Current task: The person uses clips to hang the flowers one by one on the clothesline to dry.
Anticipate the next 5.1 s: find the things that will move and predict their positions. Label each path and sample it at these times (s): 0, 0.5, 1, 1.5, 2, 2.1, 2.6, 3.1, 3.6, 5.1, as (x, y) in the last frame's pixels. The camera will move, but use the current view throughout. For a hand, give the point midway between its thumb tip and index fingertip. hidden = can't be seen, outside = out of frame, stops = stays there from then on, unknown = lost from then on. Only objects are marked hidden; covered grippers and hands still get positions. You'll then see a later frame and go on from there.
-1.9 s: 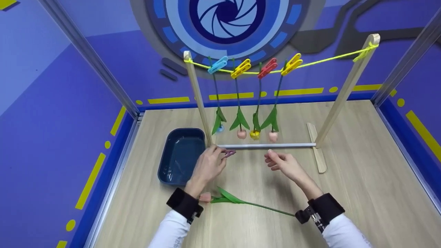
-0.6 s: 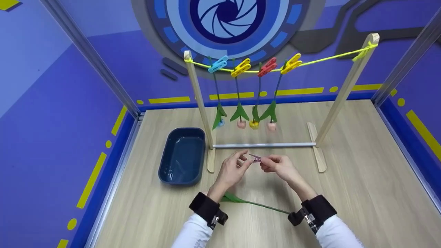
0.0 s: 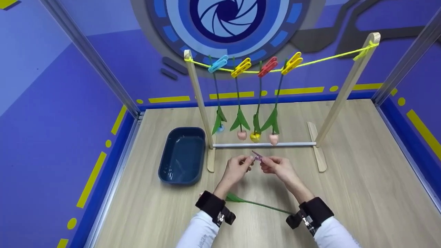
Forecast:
purple clothespin: (257, 157) (259, 160) (258, 165) (259, 166) (259, 158) (259, 157) (257, 157) (258, 161) (261, 166) (267, 162)
left hand: (255, 161) (255, 161) (257, 164) (256, 164) (256, 160) (258, 161) (258, 161) (257, 164) (260, 167) (247, 185)
right hand: (263, 162) (266, 161) (261, 163) (263, 164) (267, 157) (266, 157) (265, 160) (265, 158) (263, 170) (275, 169)

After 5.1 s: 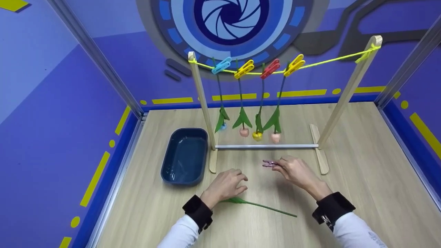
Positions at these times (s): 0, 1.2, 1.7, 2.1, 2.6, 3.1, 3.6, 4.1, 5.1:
purple clothespin: (269, 164) (280, 164) (283, 161) (286, 159) (288, 163) (286, 164) (285, 165) (288, 161) (326, 80)
pink tulip with green stem: (248, 203) (247, 203) (247, 194) (247, 184) (248, 166) (260, 143) (275, 116) (279, 105) (281, 110)
left hand: (249, 186) (244, 202) (244, 195) (245, 187) (249, 170) (262, 147) (272, 126) (277, 117) (281, 119)
right hand: (277, 171) (287, 171) (290, 168) (293, 166) (295, 171) (294, 172) (293, 173) (297, 169) (333, 91)

